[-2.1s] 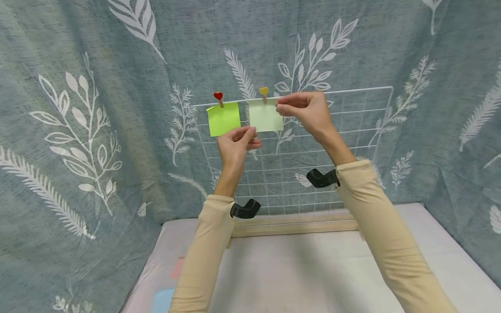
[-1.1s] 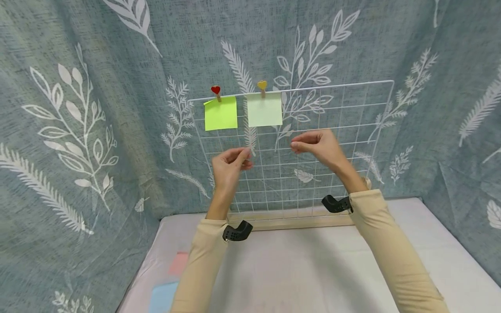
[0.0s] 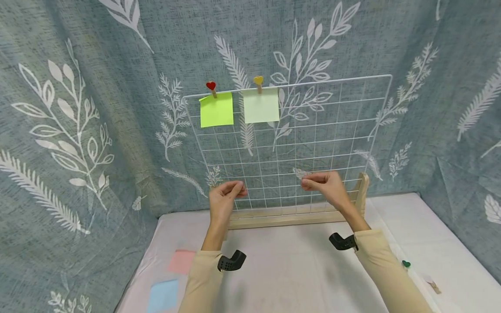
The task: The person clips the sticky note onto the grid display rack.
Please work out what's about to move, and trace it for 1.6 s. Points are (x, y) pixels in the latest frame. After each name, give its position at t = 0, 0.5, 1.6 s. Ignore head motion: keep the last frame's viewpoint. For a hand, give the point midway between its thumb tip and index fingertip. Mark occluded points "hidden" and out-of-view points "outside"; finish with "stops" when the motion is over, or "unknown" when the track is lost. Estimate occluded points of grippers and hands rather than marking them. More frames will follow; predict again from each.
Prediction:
left hand: (234, 182) (234, 193) (221, 224)
right hand: (292, 180) (300, 192) (317, 213)

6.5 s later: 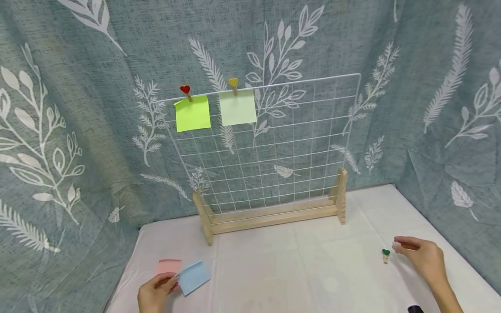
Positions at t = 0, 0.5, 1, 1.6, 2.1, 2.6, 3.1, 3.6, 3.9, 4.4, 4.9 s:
blue sticky note: (193, 278) (205, 271) (223, 261) (234, 251) (240, 246) (247, 235) (251, 235) (256, 232) (258, 225) (262, 216) (266, 207)
wooden clip with pale heart: (397, 248) (379, 238) (367, 227) (355, 216) (349, 217) (342, 211) (334, 202) (332, 196) (330, 189) (324, 180) (319, 174)
left hand: (170, 271) (183, 263) (201, 252) (211, 241) (218, 237) (225, 227) (228, 226) (233, 223) (235, 215) (239, 207) (242, 199)
right hand: (379, 238) (362, 228) (351, 219) (340, 209) (334, 209) (327, 205) (321, 198) (319, 192) (315, 185) (309, 175) (305, 170)

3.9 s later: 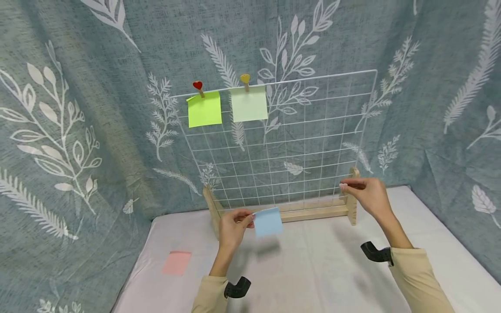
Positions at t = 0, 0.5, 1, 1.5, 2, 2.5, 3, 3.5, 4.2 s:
blue sticky note: (268, 223) (272, 214) (276, 205) (280, 198) (284, 188) (289, 181) (295, 168) (294, 157) (295, 151)
wooden clip with pale heart: (343, 188) (336, 178) (331, 172) (327, 163) (331, 154) (324, 145) (323, 138) (321, 131) (324, 128)
left hand: (244, 213) (249, 205) (252, 196) (255, 189) (259, 179) (265, 171) (269, 159) (268, 148) (269, 142)
right hand: (327, 183) (321, 173) (316, 168) (314, 159) (317, 150) (311, 142) (310, 135) (307, 128) (310, 125)

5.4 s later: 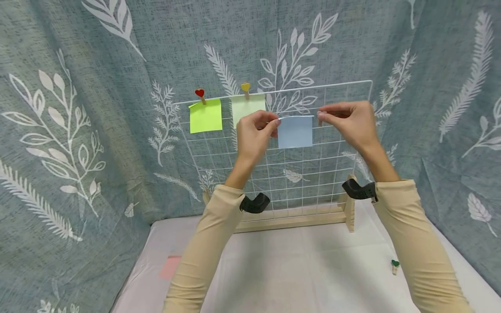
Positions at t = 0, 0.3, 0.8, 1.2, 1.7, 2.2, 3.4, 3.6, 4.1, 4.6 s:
blue sticky note: (295, 132) (294, 127) (295, 113) (294, 112) (296, 110) (297, 107) stops
wooden clip with pale heart: (320, 117) (320, 108) (311, 91) (302, 86) (294, 83) stops
left hand: (269, 121) (268, 117) (268, 105) (266, 104) (268, 100) (268, 100) (268, 97) (269, 102) (270, 115) (267, 122)
right hand: (307, 113) (306, 104) (297, 86) (289, 81) (282, 79) (282, 78) (281, 82) (281, 82) (289, 84) (295, 95)

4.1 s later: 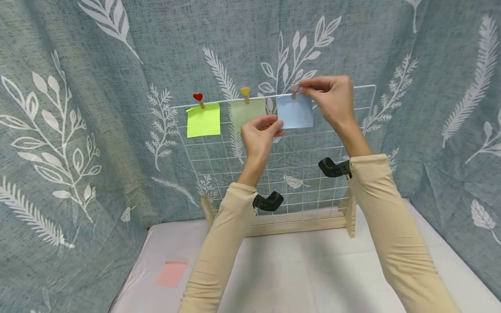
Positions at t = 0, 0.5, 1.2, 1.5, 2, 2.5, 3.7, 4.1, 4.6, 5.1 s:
left hand: (270, 120) (267, 127) (261, 148) (253, 158) (249, 172) (247, 186) (220, 226) (203, 241) (182, 250) (155, 263)
right hand: (290, 88) (297, 99) (308, 125) (309, 138) (312, 158) (327, 176) (357, 220) (367, 232) (376, 244) (388, 263)

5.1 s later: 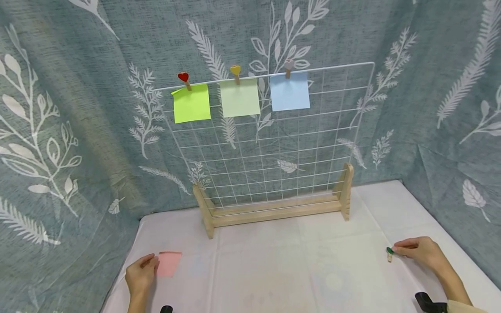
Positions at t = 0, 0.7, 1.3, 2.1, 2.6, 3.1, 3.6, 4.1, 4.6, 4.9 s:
pink sticky note: (168, 264) (167, 263) (169, 271) (179, 258) (187, 256) (202, 248) (221, 240) (238, 236) (254, 227) (259, 221)
wooden clip with green heart: (390, 254) (387, 256) (383, 255) (380, 247) (379, 243) (379, 232) (376, 214) (374, 198) (376, 180) (372, 174)
left hand: (148, 254) (153, 251) (158, 253) (159, 250) (167, 247) (182, 236) (201, 227) (218, 219) (230, 212) (235, 206)
right hand: (380, 244) (373, 249) (367, 247) (362, 240) (362, 237) (362, 225) (360, 207) (358, 192) (358, 175) (356, 168)

